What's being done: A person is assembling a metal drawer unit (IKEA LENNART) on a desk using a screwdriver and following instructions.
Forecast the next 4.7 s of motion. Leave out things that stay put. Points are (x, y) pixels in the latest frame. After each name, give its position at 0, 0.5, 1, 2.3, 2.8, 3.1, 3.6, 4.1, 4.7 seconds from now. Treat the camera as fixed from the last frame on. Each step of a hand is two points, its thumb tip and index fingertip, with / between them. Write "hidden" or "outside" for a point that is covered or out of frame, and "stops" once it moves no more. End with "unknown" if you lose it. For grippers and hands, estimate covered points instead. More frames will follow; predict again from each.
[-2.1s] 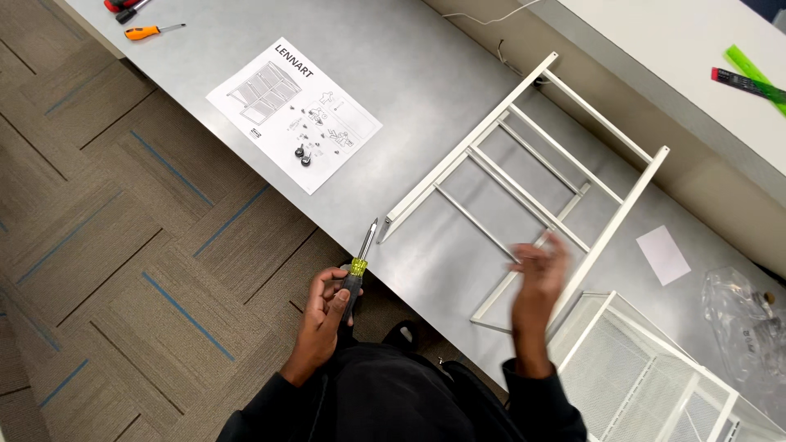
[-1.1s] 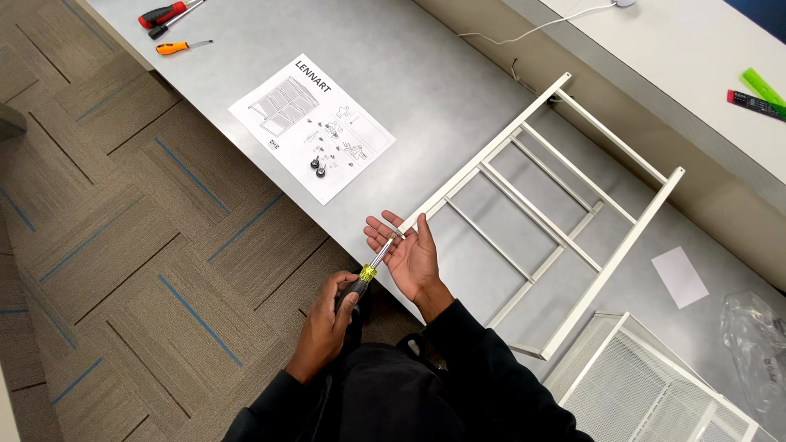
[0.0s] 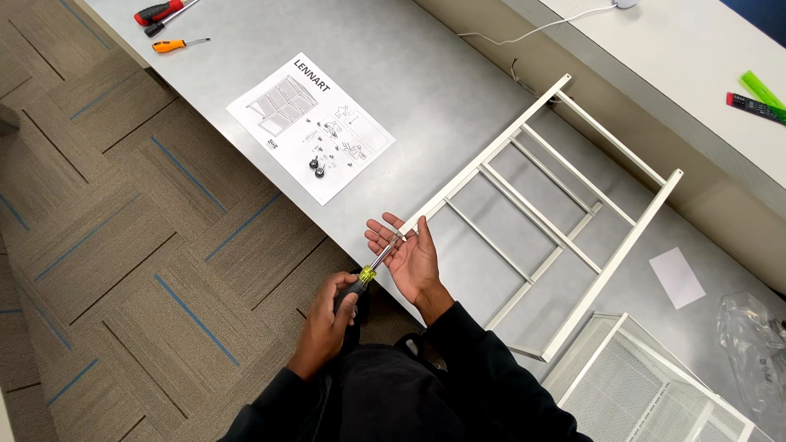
screwdriver with black and yellow handle: (366, 275) (362, 269) (366, 270) (367, 260) (371, 261) (369, 259) (368, 258) (372, 253) (375, 251)
white metal side frame: (550, 207) (549, 209) (552, 208) (563, 203) (564, 201) (564, 201) (565, 198) (569, 197) (572, 191)
white metal side frame: (506, 230) (506, 231) (507, 230) (517, 226) (518, 224) (519, 224) (520, 222) (523, 220) (527, 214)
left hand: (353, 295)/(356, 281) (358, 289)/(347, 276) (341, 283)/(351, 282) (360, 282)/(344, 269) (365, 282)/(342, 257) (352, 268)/(354, 268) (330, 262)/(342, 260) (359, 268)/(338, 252) (342, 254)/(346, 255)
right hand: (423, 216)/(384, 216) (424, 216)/(386, 216) (425, 214)/(386, 215) (432, 210)/(393, 215) (433, 208)/(393, 213) (433, 208)/(394, 214) (436, 207)/(396, 215) (440, 205)/(400, 214) (443, 201)/(403, 210)

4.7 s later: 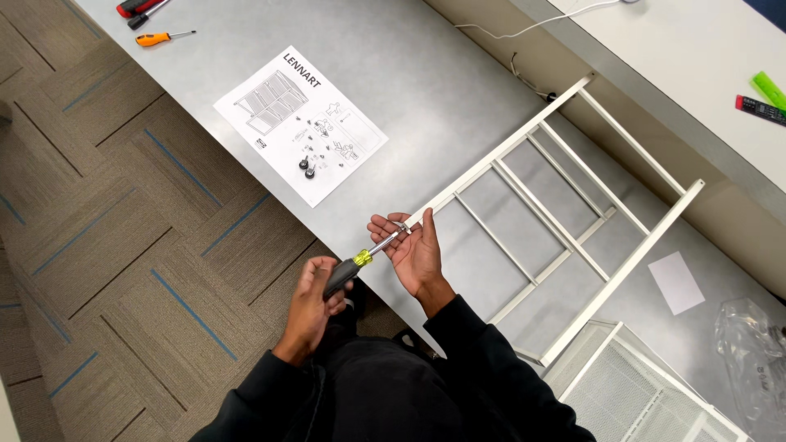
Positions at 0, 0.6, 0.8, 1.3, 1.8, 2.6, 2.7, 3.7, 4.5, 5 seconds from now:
screwdriver with black and yellow handle: (362, 259) (366, 255) (366, 253) (365, 246) (336, 242) (284, 251) (284, 252) (339, 216) (339, 233) (337, 247)
white metal side frame: (562, 209) (561, 204) (557, 200) (547, 194) (542, 198) (531, 197) (531, 197) (544, 192) (581, 210) (614, 233)
white metal side frame: (516, 230) (514, 223) (510, 220) (500, 214) (493, 214) (467, 216) (467, 216) (483, 194) (487, 178) (496, 184)
left hand: (327, 262)/(333, 263) (350, 271)/(339, 261) (352, 272)/(338, 258) (342, 258)/(345, 255) (311, 256)/(315, 251) (263, 272)/(264, 267) (263, 272)/(265, 267) (315, 224)/(321, 223) (317, 247)/(318, 243) (317, 267)/(317, 259)
right hand: (433, 207)/(392, 215) (444, 205)/(400, 210) (442, 206)/(400, 208) (429, 209)/(399, 206) (429, 241)/(409, 233) (372, 172)/(363, 182) (368, 171)/(364, 181) (446, 195)/(429, 205) (504, 257)/(476, 264) (567, 308)/(538, 312)

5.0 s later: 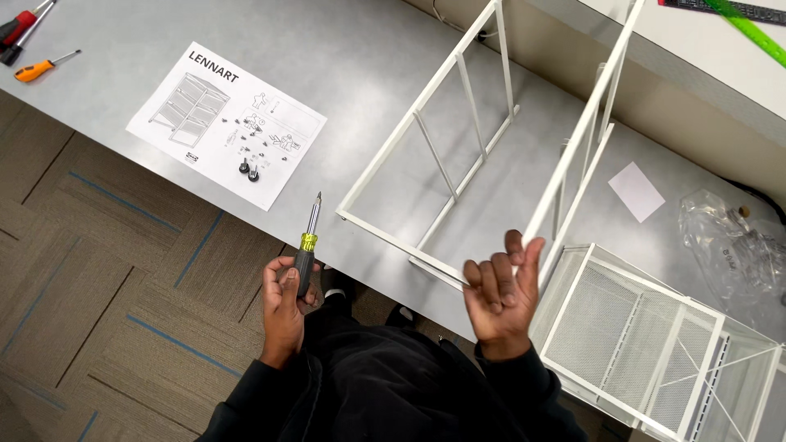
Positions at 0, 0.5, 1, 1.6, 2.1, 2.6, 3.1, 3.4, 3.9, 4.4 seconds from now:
screwdriver with black and yellow handle: (307, 243) (311, 244) (307, 243) (302, 246) (302, 257) (305, 272) (304, 273) (302, 268) stops
white metal side frame: (575, 160) (569, 168) (533, 153) (531, 162) (528, 169) stops
white metal side frame: (450, 138) (444, 142) (402, 115) (402, 111) (403, 115) (404, 113) (404, 104) stops
left hand: (292, 269)/(290, 261) (297, 273)/(295, 264) (294, 272)/(291, 262) (289, 277)/(286, 267) (290, 288)/(285, 277) (286, 307)/(282, 294) (285, 310)/(283, 293) (284, 305)/(280, 288) stops
right hand: (546, 244)/(520, 256) (546, 245)/(522, 264) (530, 242)/(515, 260) (520, 258)/(503, 277) (503, 264)/(483, 260) (377, 237)/(357, 224) (370, 209)/(343, 183) (364, 204)/(320, 195) (361, 201)/(320, 195) (362, 200)/(328, 187)

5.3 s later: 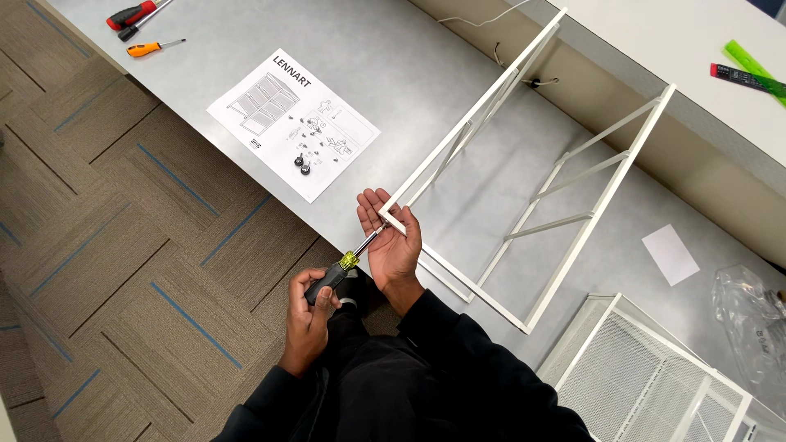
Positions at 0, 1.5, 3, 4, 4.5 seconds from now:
left hand: (325, 288)/(324, 276) (343, 293)/(325, 273) (316, 275)/(320, 270) (335, 282)/(316, 268) (341, 290)/(319, 272)

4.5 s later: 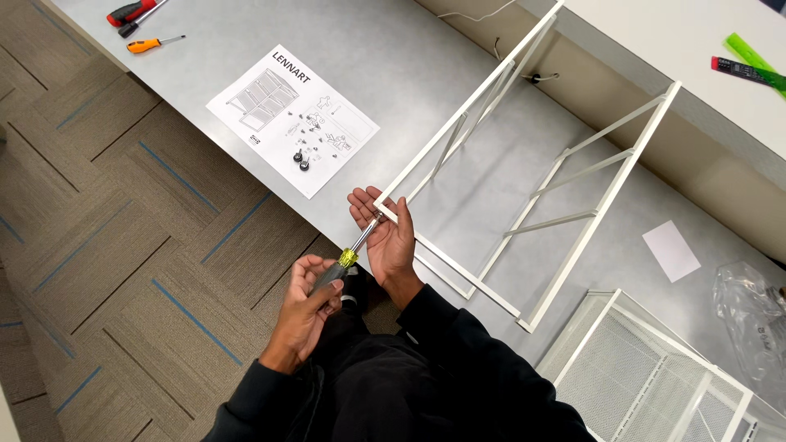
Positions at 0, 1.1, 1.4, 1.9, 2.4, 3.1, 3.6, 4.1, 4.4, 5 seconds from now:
screwdriver with black and yellow handle: (348, 259) (348, 259) (351, 261) (347, 259) (346, 258) (344, 256) (341, 254) (349, 262) (344, 258) (318, 245)
white metal side frame: (463, 122) (462, 122) (464, 122) (462, 121) (458, 121) (461, 119) (463, 119) (471, 136) (466, 134) (451, 116)
left hand: (340, 281)/(319, 263) (337, 272)/(335, 263) (349, 284)/(338, 265) (342, 275)/(334, 262) (343, 278)/(329, 255) (337, 271)/(329, 256) (332, 268)/(331, 263) (336, 275)/(339, 269) (332, 271)/(335, 266) (305, 256)/(311, 250)
right hand: (406, 198)/(371, 187) (405, 198)/(372, 189) (404, 199)/(373, 189) (398, 199)/(372, 190) (411, 201)/(382, 184) (403, 198)/(381, 181) (395, 196)/(376, 183) (423, 208)/(391, 199) (412, 201)/(379, 198) (381, 178)/(349, 179)

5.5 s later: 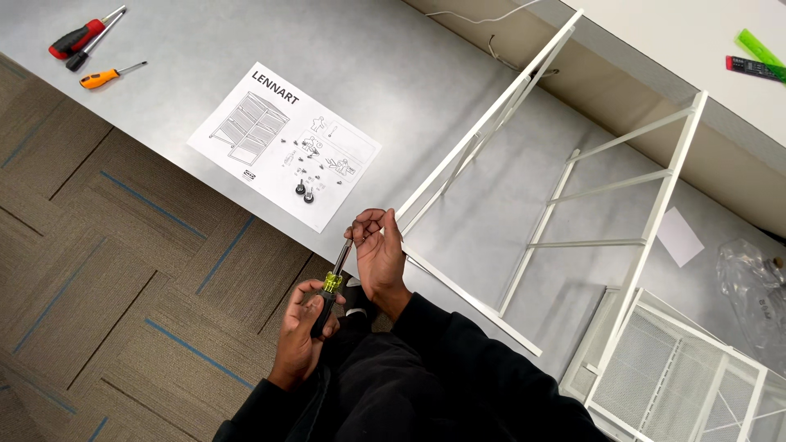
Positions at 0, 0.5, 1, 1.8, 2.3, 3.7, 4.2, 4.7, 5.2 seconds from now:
screwdriver with black and yellow handle: (332, 284) (298, 263) (280, 259) (244, 286) (228, 310) (251, 277) (262, 200) (270, 153) (297, 140)
white metal side frame: (476, 138) (460, 131) (446, 139) (418, 155) (434, 168) stops
left hand: (320, 297)/(325, 288) (288, 280)/(292, 272) (273, 277)/(274, 270) (244, 307)/(242, 298) (234, 334)/(232, 327) (255, 295)/(254, 290) (264, 218)/(258, 209) (263, 173)/(266, 159) (326, 220)/(330, 199)
right hand: (392, 211)/(362, 218) (367, 196)/(337, 207) (347, 196)/(338, 217) (309, 201)/(311, 212) (329, 210)/(331, 224) (367, 182)/(369, 181) (403, 268)/(398, 262) (421, 280)/(416, 272) (377, 244)/(373, 232)

